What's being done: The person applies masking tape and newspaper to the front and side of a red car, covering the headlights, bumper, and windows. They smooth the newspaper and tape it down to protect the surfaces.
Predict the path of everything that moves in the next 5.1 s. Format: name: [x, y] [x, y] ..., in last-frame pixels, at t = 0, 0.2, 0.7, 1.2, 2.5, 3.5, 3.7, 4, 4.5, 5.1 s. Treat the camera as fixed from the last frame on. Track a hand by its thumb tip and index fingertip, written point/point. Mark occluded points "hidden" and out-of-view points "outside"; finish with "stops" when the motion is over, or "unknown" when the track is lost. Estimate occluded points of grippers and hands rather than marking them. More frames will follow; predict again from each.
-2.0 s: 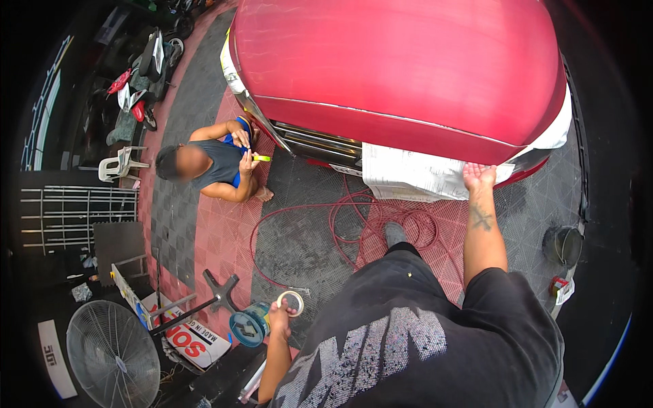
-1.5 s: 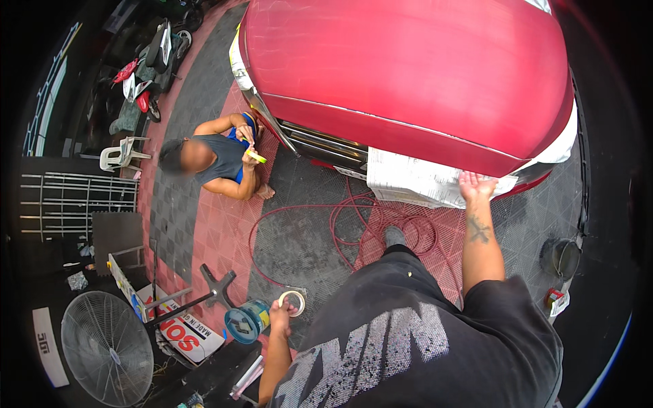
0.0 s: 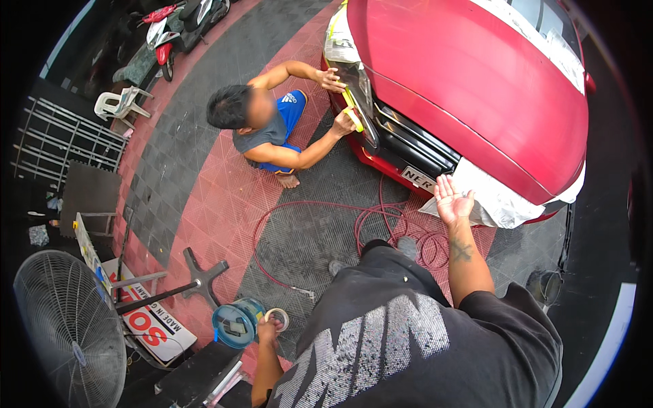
roll of cream masking tape: [276, 320] [266, 318] [216, 263] hidden hidden [104, 132] [102, 121] [108, 110] [105, 105] [102, 100]
newspaper front sheet with blue photo and banner: hidden hidden hidden hidden [122, 102] [122, 102] [122, 102] [122, 102] [127, 105] [109, 90]
left hand: [273, 319]/[272, 314] [261, 314]/[262, 313] [215, 255]/[211, 254] [177, 246]/[178, 248] [128, 186]/[130, 189] [102, 129]/[104, 129] [99, 119]/[102, 120] [106, 105]/[109, 106] [121, 115]/[120, 117] [105, 97]/[105, 98]
right hand: [474, 189]/[446, 176] [439, 172]/[418, 171] [346, 255]/[355, 258] [273, 201]/[284, 205] [186, 96]/[190, 97] [155, 103]/[157, 102] [142, 95]/[144, 96] [135, 85]/[137, 86] [118, 106]/[119, 108] [117, 95]/[121, 95]

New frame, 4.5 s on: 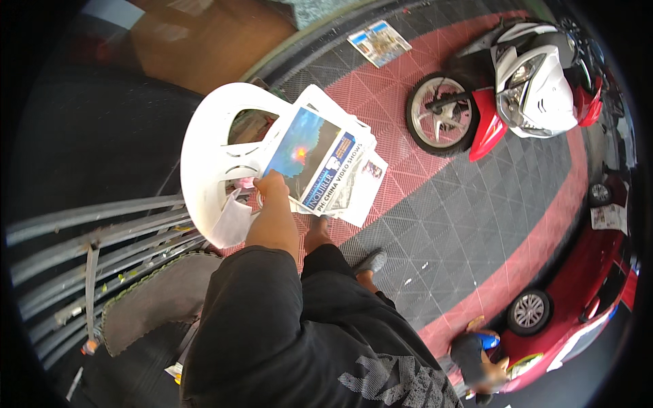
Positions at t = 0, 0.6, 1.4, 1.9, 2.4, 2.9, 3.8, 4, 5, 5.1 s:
roll of cream masking tape: [306, 260] [279, 217] [331, 239] hidden hidden hidden hidden hidden [261, 216] [262, 219]
newspaper front sheet with blue photo and banner: [311, 161] [330, 174] [395, 247] [354, 267] [359, 265] [357, 243] [354, 214] [347, 222] [321, 245] [320, 240]
newspaper section with yellow picture: hidden hidden [367, 300] hidden hidden hidden [276, 196] [283, 205] [237, 232] [237, 232]
left hand: [278, 184]/[272, 182] [315, 227]/[312, 227] [357, 249]/[355, 234] [350, 276]/[349, 272] [337, 268]/[337, 268] [246, 215]/[252, 201] [278, 156]/[277, 149] [281, 181]/[270, 148] [260, 245]/[263, 242] [265, 240]/[268, 237]
right hand: [423, 358]/[421, 359] [409, 293]/[410, 285] [395, 270]/[399, 266] [332, 294]/[356, 288] [341, 271]/[341, 272] [411, 328]/[407, 327] [353, 253]/[348, 247] [358, 263]/[349, 254] [324, 323]/[335, 315] [334, 313]/[345, 306]

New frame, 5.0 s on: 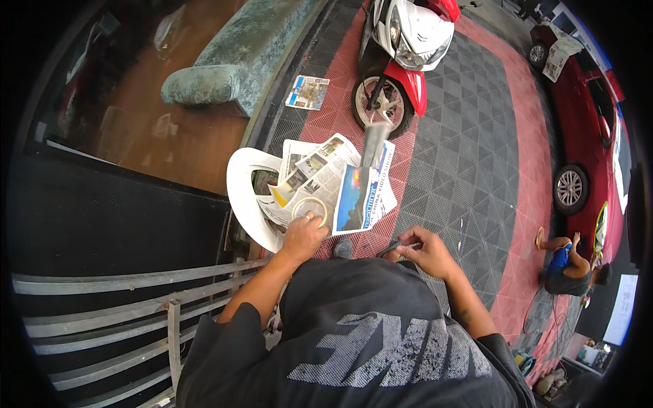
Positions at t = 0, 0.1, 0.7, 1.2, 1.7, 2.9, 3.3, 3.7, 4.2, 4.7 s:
roll of cream masking tape: [309, 212] [311, 212] [263, 159] [333, 136] hidden hidden hidden [160, 215] [468, 189] [501, 258]
newspaper sports sheet headlined 'Staying Grounded': hidden hidden hidden [350, 107] [365, 157] [187, 229] [197, 233] [217, 226] [456, 166] [515, 278]
newspaper front sheet with blue photo and banner: [357, 194] [353, 188] [325, 153] hidden hidden [398, 178] [346, 166] [389, 177] stops
left hand: [320, 234]/[321, 232] [321, 226]/[322, 223] [250, 114]/[264, 105] [318, 93]/[329, 87] [425, 215]/[410, 181] [148, 250]/[149, 233] [154, 249]/[155, 245] [192, 235]/[191, 228] [459, 230]/[488, 221] [489, 284]/[493, 284]
right hand: [400, 250]/[404, 242] [402, 240]/[406, 234] [391, 217]/[414, 172] [408, 195]/[409, 180] [436, 190]/[407, 170] [475, 137]/[445, 138] [313, 127]/[303, 129] [332, 250]/[318, 239] [419, 240]/[437, 206] [497, 291]/[536, 294]

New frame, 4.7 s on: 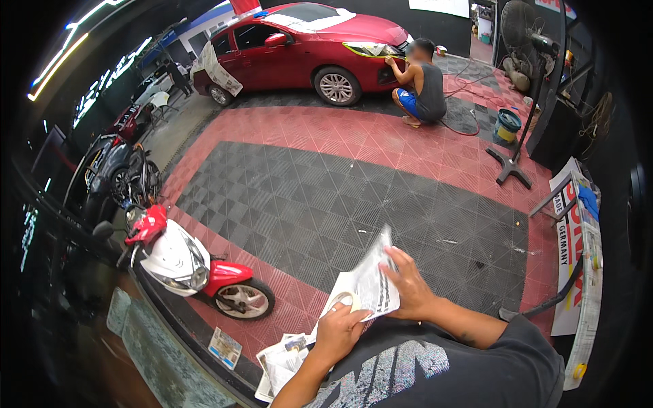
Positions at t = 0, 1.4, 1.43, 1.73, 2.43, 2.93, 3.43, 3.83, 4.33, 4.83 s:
roll of cream masking tape: [342, 304] [316, 112] [310, 111] [287, 112] [286, 91] [296, 75] [301, 118] [307, 134] [313, 159] [295, 153]
newspaper sports sheet headlined 'Staying Grounded': [365, 286] [339, 120] [339, 117] [337, 110] [336, 94] [332, 86] [323, 126] [315, 167] [304, 213] [311, 213]
black-and-white newspaper page: hidden hidden hidden [344, 96] [363, 94] [389, 163] [335, 254] [312, 348] [263, 405] [288, 387]
left hand: [366, 319]/[368, 313] [323, 130]/[326, 120] [318, 127]/[321, 119] [297, 121]/[299, 116] [292, 98]/[292, 95] [299, 84]/[299, 82] [299, 123]/[297, 120] [301, 145]/[300, 143] [306, 178]/[305, 172] [295, 171]/[295, 170]
right hand: [377, 306]/[383, 264] [345, 119]/[347, 125] [350, 114]/[350, 120] [374, 98]/[375, 101] [396, 98]/[398, 105] [394, 209]/[396, 215] [308, 291]/[312, 299] [270, 371]/[271, 379] outside [306, 367]/[311, 370]

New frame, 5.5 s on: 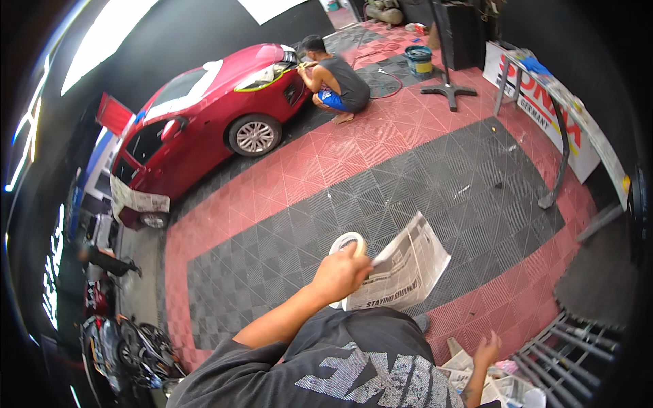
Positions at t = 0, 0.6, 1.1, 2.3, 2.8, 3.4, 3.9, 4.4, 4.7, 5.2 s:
roll of cream masking tape: [348, 247] [235, 214] [203, 217] [159, 210] [143, 196] [140, 187] [136, 168] [133, 159] [131, 154] [129, 151]
newspaper sports sheet headlined 'Staying Grounded': [400, 271] [250, 218] [207, 191] [167, 181] [154, 173] [149, 168] [144, 156] [140, 145] stops
left hand: [370, 269]/[366, 264] [248, 239]/[247, 219] [213, 222]/[213, 217] [159, 206]/[160, 207] [142, 196]/[142, 197] [140, 185]/[141, 185] [135, 164]/[136, 164] [129, 149]/[129, 150] stops
right hand: [482, 340]/[491, 331] [261, 233]/[257, 230] [197, 187]/[199, 182] [173, 155]/[172, 155] [161, 154]/[160, 152] [153, 151]/[152, 150] [149, 142]/[150, 141] [148, 129]/[148, 127] stops

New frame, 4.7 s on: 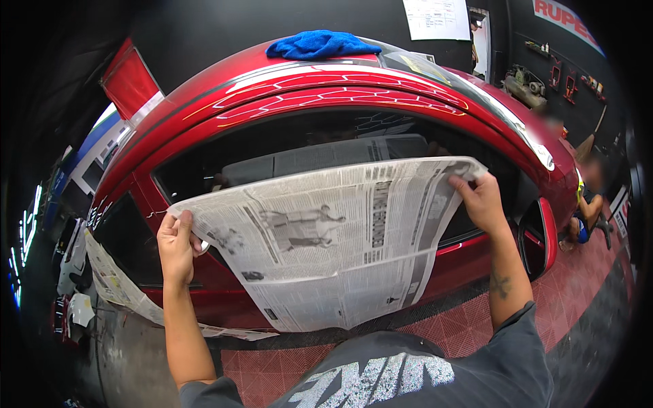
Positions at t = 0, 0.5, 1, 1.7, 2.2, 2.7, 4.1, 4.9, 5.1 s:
roll of cream masking tape: [201, 246] [185, 220] [172, 195] [177, 192] [176, 187] [176, 184] [179, 192] [256, 201] [262, 191]
newspaper sports sheet headlined 'Staying Grounded': [332, 243] [324, 237] [335, 241] [329, 243] [323, 239] [326, 238] [333, 237] [360, 233] [358, 234]
left hand: [185, 210]/[192, 208] [206, 213]/[202, 205] [199, 210]/[199, 201] [199, 204]/[202, 194] [198, 202]/[202, 190] [199, 197]/[202, 183] [197, 205]/[205, 193] [320, 219]/[287, 180] [321, 210]/[294, 173]
right hand: [452, 180]/[451, 169] [448, 162]/[446, 152] [450, 159]/[448, 151] [456, 163]/[450, 154] [456, 158]/[450, 149] [460, 160]/[453, 149] [459, 163]/[451, 148] [390, 185]/[448, 149] [397, 180]/[448, 149]

